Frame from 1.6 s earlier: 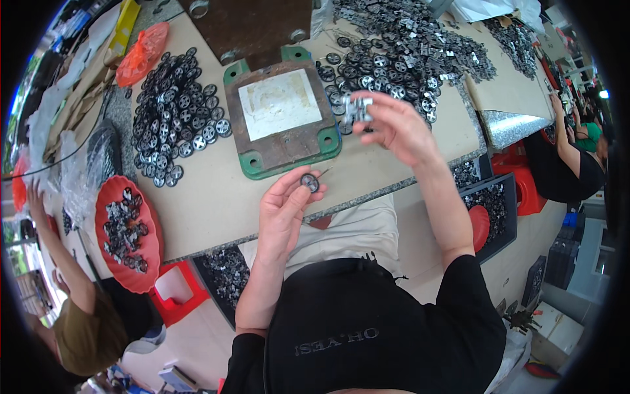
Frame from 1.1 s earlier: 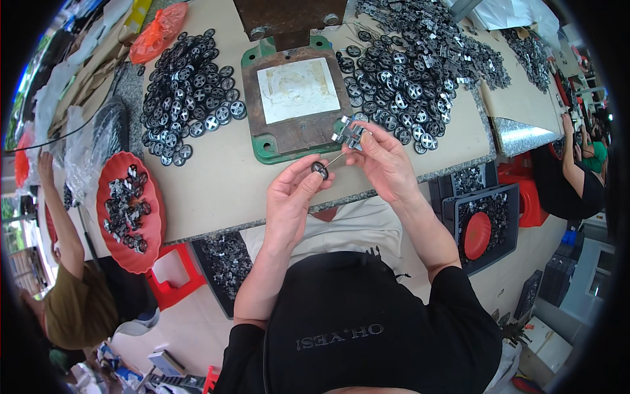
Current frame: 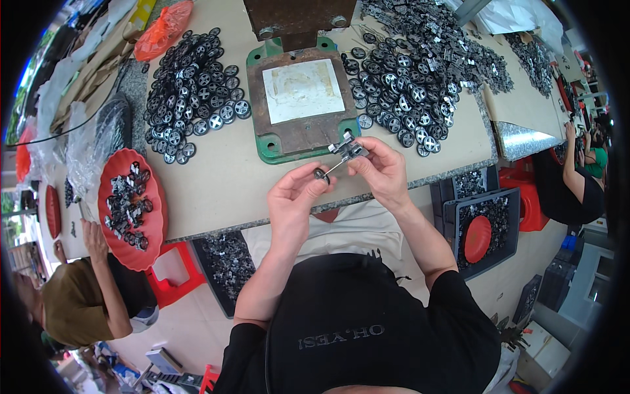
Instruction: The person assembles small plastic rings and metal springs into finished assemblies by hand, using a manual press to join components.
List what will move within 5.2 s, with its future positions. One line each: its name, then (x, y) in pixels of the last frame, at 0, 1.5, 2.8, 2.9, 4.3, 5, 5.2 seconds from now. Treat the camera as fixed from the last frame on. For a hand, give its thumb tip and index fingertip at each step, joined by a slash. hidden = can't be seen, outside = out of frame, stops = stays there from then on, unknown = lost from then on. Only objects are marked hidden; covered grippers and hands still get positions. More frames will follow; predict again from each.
gray plastic chassis block: (348, 149) (327, 169) (329, 169) (329, 169) (333, 168) (325, 177) (324, 175)
left hand: (322, 183)/(318, 164) (311, 172)/(322, 161) (316, 176)/(326, 162) (315, 177)/(326, 162) (316, 174)/(326, 162) (307, 182)/(314, 170) (306, 181)/(314, 168)
right hand: (352, 159)/(350, 140) (355, 169)/(353, 148) (359, 161)/(340, 147) (359, 161)/(340, 147) (359, 165)/(347, 144) (353, 175)/(340, 152) (348, 180)/(337, 155)

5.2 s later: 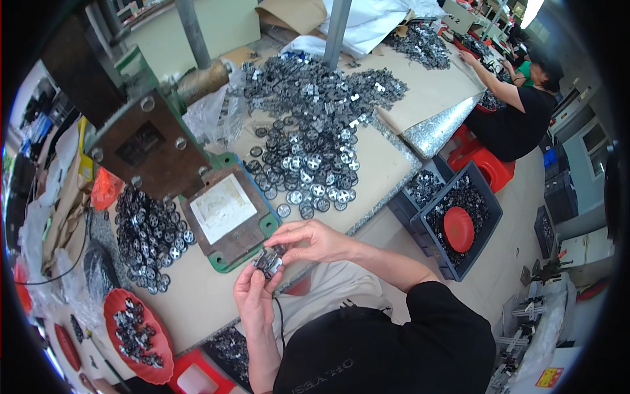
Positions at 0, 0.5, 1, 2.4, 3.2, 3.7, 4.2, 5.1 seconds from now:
gray plastic chassis block: (270, 261) (274, 255) (273, 256) (271, 259) (210, 190) (208, 200) (206, 194) (213, 189)
black spoked wheel: (285, 243) (288, 241) (288, 242) (281, 248) (212, 182) (211, 192) (208, 188) (217, 181)
metal press lever: hidden hidden hidden hidden hidden (153, 15) outside hidden
left hand: (257, 271)/(260, 259) (265, 267)/(265, 253) (264, 267)/(264, 252) (277, 270)/(267, 249) (215, 194)/(205, 184) (215, 202)/(206, 198) (212, 199)/(204, 195) (218, 191)/(206, 187)
right hand: (287, 258)/(269, 244) (294, 250)/(276, 233) (294, 250)/(276, 234) (283, 258)/(278, 249) (299, 239)/(291, 226) (310, 94)/(307, 90) unknown

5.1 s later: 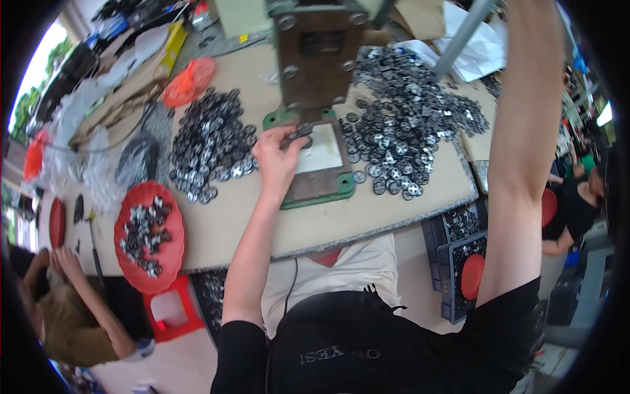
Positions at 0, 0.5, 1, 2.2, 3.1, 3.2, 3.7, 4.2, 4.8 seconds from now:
black spoked wheel with axle: (305, 142) (303, 144) (207, 195) hidden hidden hidden hidden hidden hidden
gray plastic chassis block: (296, 136) (296, 137) (196, 182) hidden hidden hidden hidden hidden hidden
black spoked wheel: (303, 130) (303, 132) (198, 175) hidden hidden hidden hidden hidden hidden
black spoked wheel: hidden hidden hidden (220, 179) (319, 215) (324, 217) (324, 221) (321, 223) (320, 225)
thin metal axle pin: hidden hidden hidden hidden (335, 194) (330, 209) (329, 218) stops
left hand: (301, 139)/(290, 132) (301, 143)/(294, 135) (201, 187)/(192, 175) (223, 193)/(219, 179) (312, 221)/(317, 198) (318, 221)/(322, 200) (318, 226)/(322, 206) (315, 226)/(321, 211) (314, 228)/(320, 211)

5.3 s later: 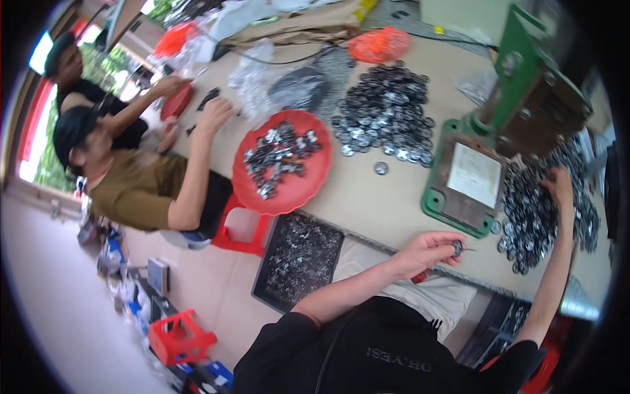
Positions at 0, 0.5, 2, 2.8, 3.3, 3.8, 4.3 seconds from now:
black spoked wheel: (456, 248) (456, 246) (447, 236) (448, 239) (452, 241) (446, 232) (441, 232)
thin metal axle pin: (469, 249) (469, 248) (462, 234) (461, 237) (465, 244) hidden hidden
gray plastic chassis block: hidden hidden (477, 226) (481, 227) (484, 241) (457, 228) (452, 231)
left hand: (449, 245)/(459, 236) (451, 246)/(463, 235) (445, 238)/(453, 225) (446, 240)/(451, 226) (449, 245)/(455, 229) (445, 240)/(449, 221) (442, 235)/(450, 226)
right hand: (545, 184)/(549, 175) (553, 164)/(553, 159) (488, 229)/(481, 221) (479, 238)/(482, 222) (481, 248)/(487, 231) (457, 239)/(462, 225) (480, 237)/(482, 223)

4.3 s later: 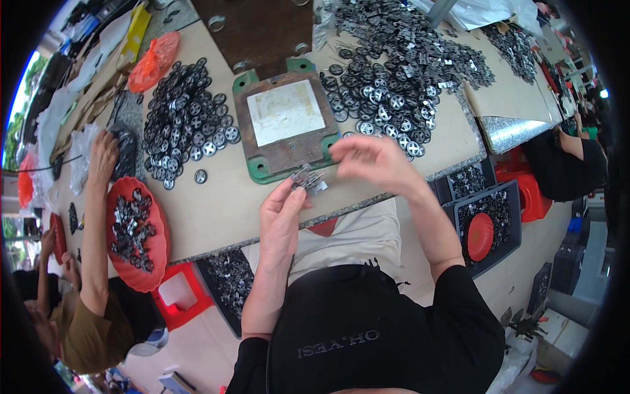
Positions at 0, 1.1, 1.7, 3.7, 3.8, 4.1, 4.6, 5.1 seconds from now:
black spoked wheel: (298, 189) (299, 191) (310, 193) hidden hidden (325, 199) (283, 103) (281, 103)
gray plastic chassis block: (309, 180) (310, 184) (320, 183) (322, 180) (322, 180) (330, 192) (271, 96) (270, 97)
black spoked wheel: hidden (348, 54) (344, 159) hidden hidden (342, 185) (275, 89) (276, 88)
left hand: (301, 192)/(305, 177) (298, 192)/(305, 177) (305, 191)/(315, 174) (313, 195)/(312, 177) (314, 192)/(315, 175) (323, 206)/(318, 178) (275, 105)/(265, 96) (276, 103)/(267, 94)
right hand: (341, 166)/(336, 150) (352, 49)/(349, 43) (342, 166)/(327, 153) (337, 185)/(327, 165) (341, 185)/(331, 162) (337, 197)/(333, 183) (344, 185)/(337, 165) (393, 115)/(387, 99)

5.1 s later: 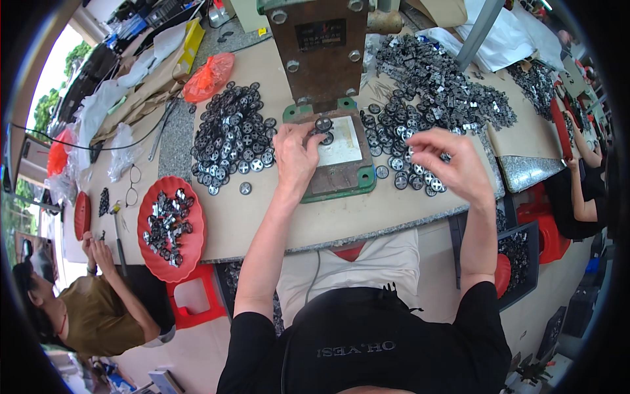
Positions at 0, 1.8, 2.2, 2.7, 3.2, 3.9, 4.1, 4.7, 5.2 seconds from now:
black spoked wheel: (326, 138) (290, 174) (253, 202) (278, 207) (285, 206) hidden hidden hidden hidden
gray plastic chassis block: (317, 131) (281, 161) (240, 191) (264, 196) (270, 196) (157, 208) hidden hidden hidden
black spoked wheel: (323, 124) (276, 157) (232, 188) (258, 191) (258, 191) (150, 204) hidden hidden hidden
black and silver wheel: (245, 188) (245, 188) (245, 188) (245, 188) (245, 188) (245, 188) (245, 188) (267, 194) (339, 211)
left hand: (321, 137)/(315, 128) (278, 172)/(267, 153) (240, 200)/(226, 185) (265, 206)/(252, 189) (271, 204)/(258, 184) (166, 211)/(149, 203) (208, 199)/(192, 187) (268, 201)/(268, 187) (334, 214)/(343, 202)

